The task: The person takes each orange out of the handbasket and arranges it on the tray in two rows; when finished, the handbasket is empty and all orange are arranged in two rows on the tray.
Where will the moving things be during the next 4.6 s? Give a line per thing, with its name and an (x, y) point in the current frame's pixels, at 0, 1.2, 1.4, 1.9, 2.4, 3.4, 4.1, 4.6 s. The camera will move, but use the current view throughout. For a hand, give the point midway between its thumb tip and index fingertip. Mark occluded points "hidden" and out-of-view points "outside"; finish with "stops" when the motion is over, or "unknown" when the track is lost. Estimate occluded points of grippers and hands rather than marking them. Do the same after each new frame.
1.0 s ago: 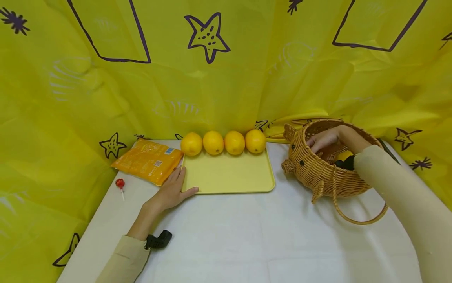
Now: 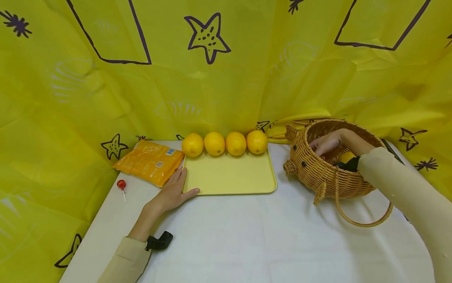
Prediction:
orange: hidden (322, 156) (322, 152) (330, 133) (320, 111) (267, 151) (244, 173) (232, 174)
right hand: (309, 164) (311, 153) (317, 147) (331, 122) (326, 101) (272, 145) (248, 173) (235, 167)

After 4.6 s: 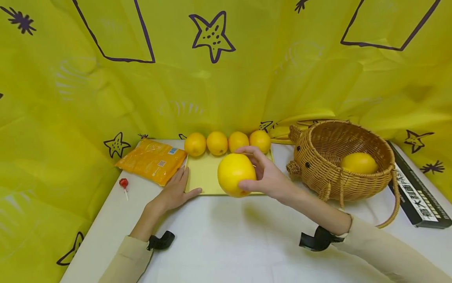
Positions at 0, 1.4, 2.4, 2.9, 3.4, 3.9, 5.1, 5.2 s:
orange: (236, 175) (199, 162) (193, 164) stops
right hand: (238, 168) (198, 158) (192, 161) (191, 158) (198, 164) (286, 184) (338, 161) (341, 159)

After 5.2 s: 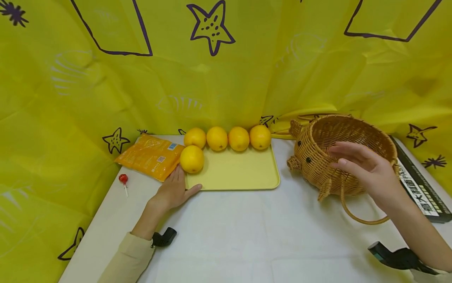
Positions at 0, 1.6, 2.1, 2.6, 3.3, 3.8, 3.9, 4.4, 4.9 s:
right hand: (342, 154) (343, 140) (341, 142) (333, 140) (315, 153) unknown

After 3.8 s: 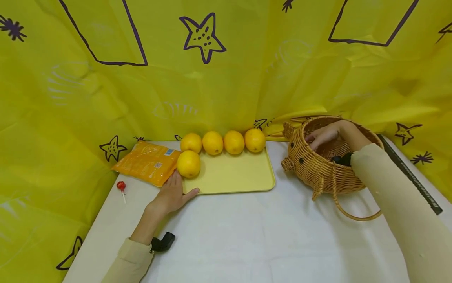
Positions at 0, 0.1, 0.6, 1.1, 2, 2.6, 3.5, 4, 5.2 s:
orange: hidden hidden hidden hidden hidden hidden (335, 104) (305, 107) (249, 150)

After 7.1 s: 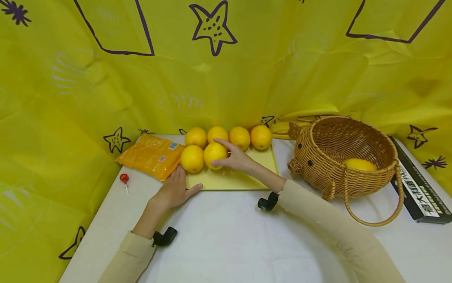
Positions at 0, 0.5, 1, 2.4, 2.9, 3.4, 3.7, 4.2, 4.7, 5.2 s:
right hand: (216, 151) (215, 153) (216, 153) (302, 161) (331, 139) (349, 132) (344, 145) (332, 147) (323, 150) (319, 156)

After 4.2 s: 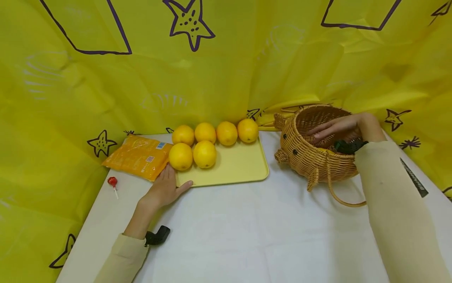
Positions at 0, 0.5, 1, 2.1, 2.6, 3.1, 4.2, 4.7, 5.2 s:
orange: hidden hidden hidden hidden (308, 135) (315, 126) (308, 94) (285, 106) (261, 124)
right hand: (315, 136) (307, 140) (304, 145) (304, 143) (308, 126) (317, 115) (320, 83) (293, 97) (268, 114)

